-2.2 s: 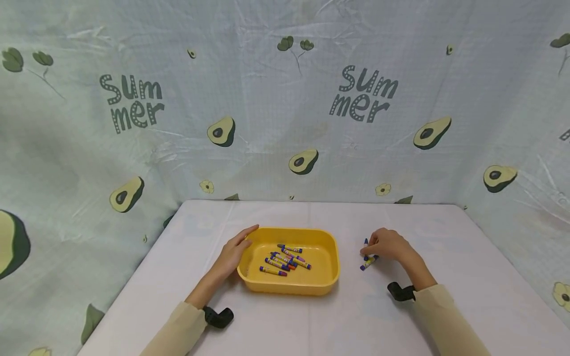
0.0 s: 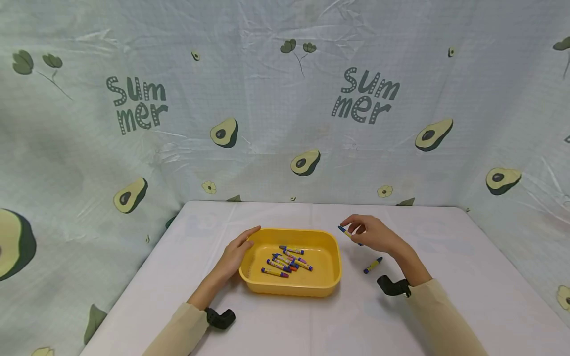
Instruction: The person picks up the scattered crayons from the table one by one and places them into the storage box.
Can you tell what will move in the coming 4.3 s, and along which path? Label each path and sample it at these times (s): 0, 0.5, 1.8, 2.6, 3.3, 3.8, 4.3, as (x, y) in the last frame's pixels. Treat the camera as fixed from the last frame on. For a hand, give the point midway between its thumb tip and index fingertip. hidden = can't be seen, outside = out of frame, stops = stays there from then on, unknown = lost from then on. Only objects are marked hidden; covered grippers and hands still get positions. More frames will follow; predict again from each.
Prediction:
blue crayon with yellow wrapper: (349, 234) (309, 224) (282, 255) hidden hidden hidden hidden
right hand: (341, 233) (304, 224) (276, 253) (304, 236) (358, 244) (361, 261) (367, 266)

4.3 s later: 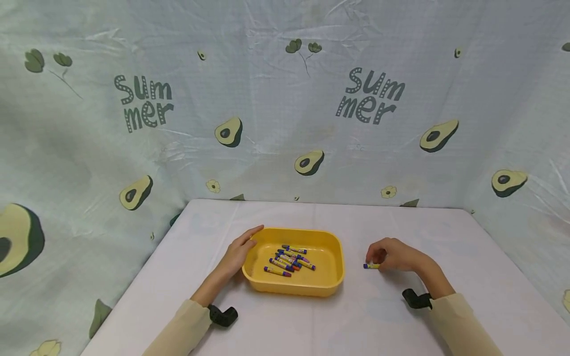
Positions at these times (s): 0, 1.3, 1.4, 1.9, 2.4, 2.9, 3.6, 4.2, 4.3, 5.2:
dark-tipped crayon with yellow wrapper: (374, 266) (374, 259) (374, 259) (373, 254) (371, 252) (368, 252) (354, 241) (324, 232) (318, 232) (290, 249)
right hand: (369, 268) (368, 260) (368, 260) (367, 256) (365, 254) (362, 254) (348, 242) (319, 233) (314, 234) (284, 249)

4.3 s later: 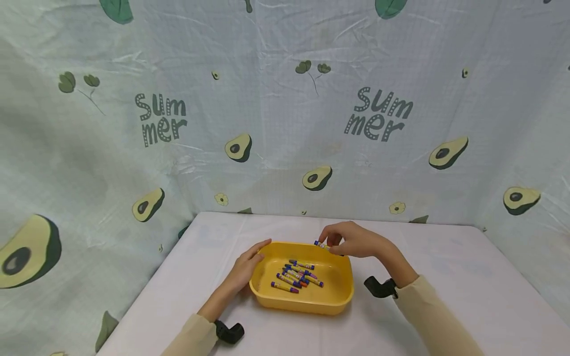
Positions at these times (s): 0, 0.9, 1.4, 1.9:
dark-tipped crayon with yellow wrapper: (325, 247) (296, 264) (294, 272) hidden
right hand: (321, 249) (290, 265) (288, 272) unknown

